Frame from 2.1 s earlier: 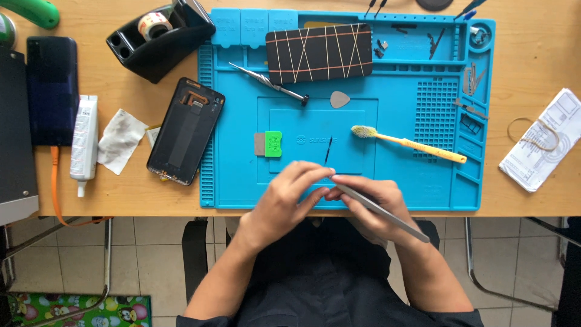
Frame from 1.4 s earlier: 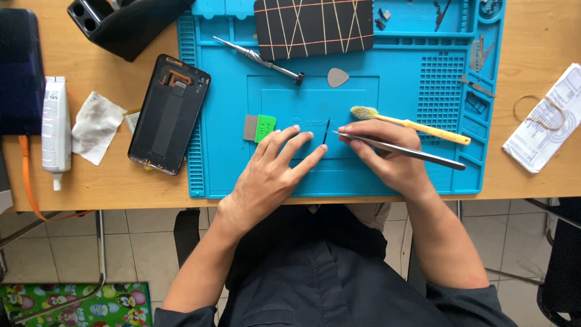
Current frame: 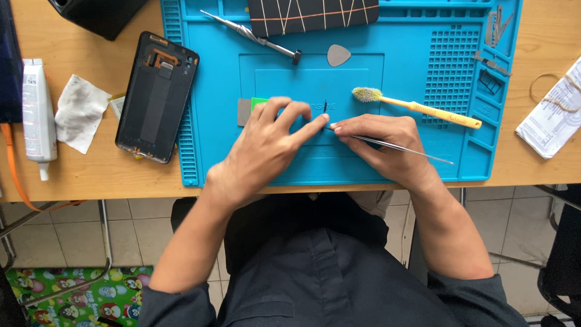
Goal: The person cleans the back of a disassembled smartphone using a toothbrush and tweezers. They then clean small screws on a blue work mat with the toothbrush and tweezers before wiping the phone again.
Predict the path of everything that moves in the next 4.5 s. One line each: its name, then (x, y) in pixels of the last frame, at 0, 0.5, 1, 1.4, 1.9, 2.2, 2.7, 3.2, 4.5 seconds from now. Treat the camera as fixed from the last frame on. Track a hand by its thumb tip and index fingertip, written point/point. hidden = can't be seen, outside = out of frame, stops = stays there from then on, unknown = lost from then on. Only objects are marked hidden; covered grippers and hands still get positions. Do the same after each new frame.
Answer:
long flat metal tweezers-like tool: (390, 145) (390, 147) (408, 177) (311, 159) (250, 86) (318, 39) outside hidden hidden
yellow toothbrush: (418, 107) (418, 107) (418, 107) (418, 107) (418, 107) (419, 109) (425, 106) (451, 108) (391, 119)
small thin black strip: (325, 114) (325, 115) (308, 134) (307, 128) (307, 128) (307, 128) (307, 128) (315, 119) (321, 119)
left hand: (299, 128)/(323, 117) (300, 128)/(321, 121) (302, 132)/(308, 135) (262, 197)/(265, 198) (207, 135)/(204, 141) unknown
right hand: (342, 134)/(334, 135) (342, 137)/(334, 139) (349, 171)/(353, 156) (378, 175)/(379, 153) (416, 112)/(421, 100) (420, 114)/(424, 107) (427, 110)/(430, 104) (445, 111)/(448, 101) (408, 136)/(385, 114)

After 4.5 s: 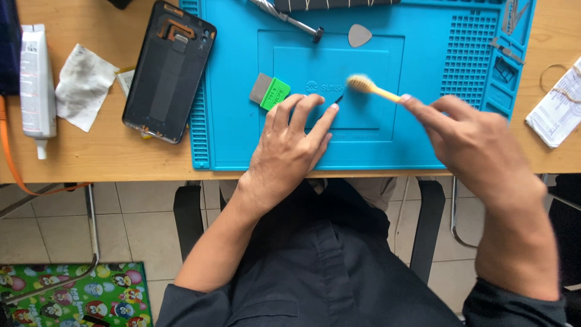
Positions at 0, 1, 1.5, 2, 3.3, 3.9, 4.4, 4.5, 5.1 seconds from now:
yellow toothbrush: (409, 103) (409, 119) (377, 133) (382, 130) (385, 136) (398, 143) (393, 113) (399, 114) (401, 115)
small thin black strip: (337, 102) (333, 101) hidden hidden (348, 116) (338, 107) (344, 114) (341, 112) (341, 110)
left hand: (328, 130)/(334, 107) (329, 130)/(328, 102) (329, 128)/(328, 101) (325, 127)/(326, 101) (333, 141)/(351, 122) (326, 145)/(348, 119) (329, 146)/(349, 122) (329, 147)/(346, 121) (331, 142)/(345, 122)
right hand: (424, 121)/(402, 97) (415, 141)/(414, 109) (394, 154)/(373, 130) (404, 151)/(379, 126) (394, 150)/(382, 129) (411, 158)/(392, 138) (404, 122)/(386, 108) (413, 124)/(394, 108) (410, 126)/(394, 111)

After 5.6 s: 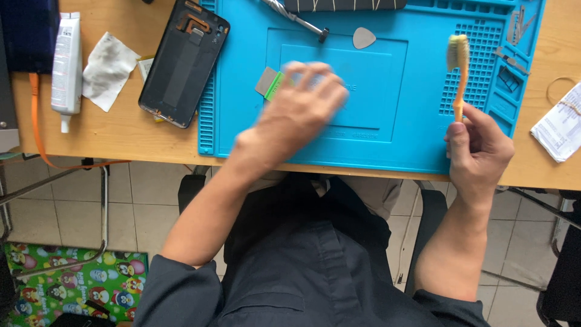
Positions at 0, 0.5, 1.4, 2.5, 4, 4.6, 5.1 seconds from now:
yellow toothbrush: (458, 104) (446, 104) (394, 130) (316, 119) (287, 230) (321, 224) (315, 247)
green-handled scraper blade: (271, 84) (275, 89) (269, 76) (23, 193) (73, 172) (55, 184) (39, 201)
left hand: (333, 97)/(339, 95) (282, 114)/(288, 66) (270, 73)/(284, 68) (23, 202)/(12, 206) (68, 179)/(57, 186) (55, 195)/(48, 194) (36, 211)/(30, 207)
right hand: (456, 123)/(461, 105) (450, 123)/(449, 100) (402, 148)/(399, 158) (349, 138)/(334, 117) (303, 239)/(280, 225) (347, 244)/(322, 229) (328, 259)/(309, 241)

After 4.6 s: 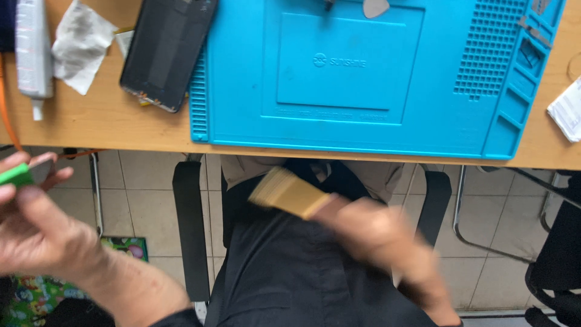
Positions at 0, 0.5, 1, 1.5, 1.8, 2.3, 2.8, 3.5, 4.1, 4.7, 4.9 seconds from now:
yellow toothbrush: (322, 207) (317, 232) (281, 156) (271, 162) (290, 213) (353, 217) (377, 195) (465, 26) (455, 25) (455, 28) (452, 30)
green-handled scraper blade: (23, 174) (7, 194) outside outside (10, 198) (56, 163) (87, 156) (358, 117) (349, 110) stops
black phone panel with orange flex cable: (171, 42) (171, 42) (171, 42) (171, 42) (171, 42) (171, 42) (171, 42) (171, 42) (171, 42) (276, 80) (330, 126)
left hand: (23, 187)/(14, 186) (4, 206)/outside (2, 223)/outside outside (12, 205)/outside (54, 170)/(45, 177) (86, 159)/(79, 177) (343, 122)/(364, 95) (202, 62)/outside (287, 125)/(245, 48) (324, 168)/(314, 99)
right hand: (349, 226)/(324, 212) (331, 243)/(311, 225) (287, 159)/(268, 151) (285, 165)/(252, 162) (303, 217)/(280, 207) (371, 229)/(351, 214) (396, 219)/(375, 206) (472, 49)/(482, 27) (465, 47)/(468, 32) (469, 51)/(485, 25) (487, 119)/(465, 80)

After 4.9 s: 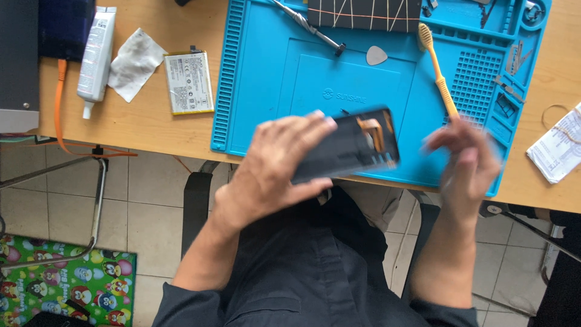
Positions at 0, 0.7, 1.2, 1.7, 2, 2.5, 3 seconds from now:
black phone panel with orange flex cable: (338, 148) (397, 186) (430, 154) (412, 147) (410, 157) (406, 164) (400, 169)
stained white tissue: (135, 64) (135, 64) (141, 57) (310, 118) (371, 119) (380, 130) (409, 153)
left hand: (330, 184)/(327, 124) (336, 118)/(350, 104) (153, 78)/(126, 52) (308, 115)/(311, 119) (361, 147)/(378, 135) (366, 170)/(377, 141) (388, 214)/(399, 150)
right hand: (468, 154)/(451, 122) (445, 204)/(438, 166) (462, 185)/(471, 148) (446, 176)/(463, 140) (428, 186)/(452, 156) (442, 188)/(444, 168) (457, 195)/(438, 174)

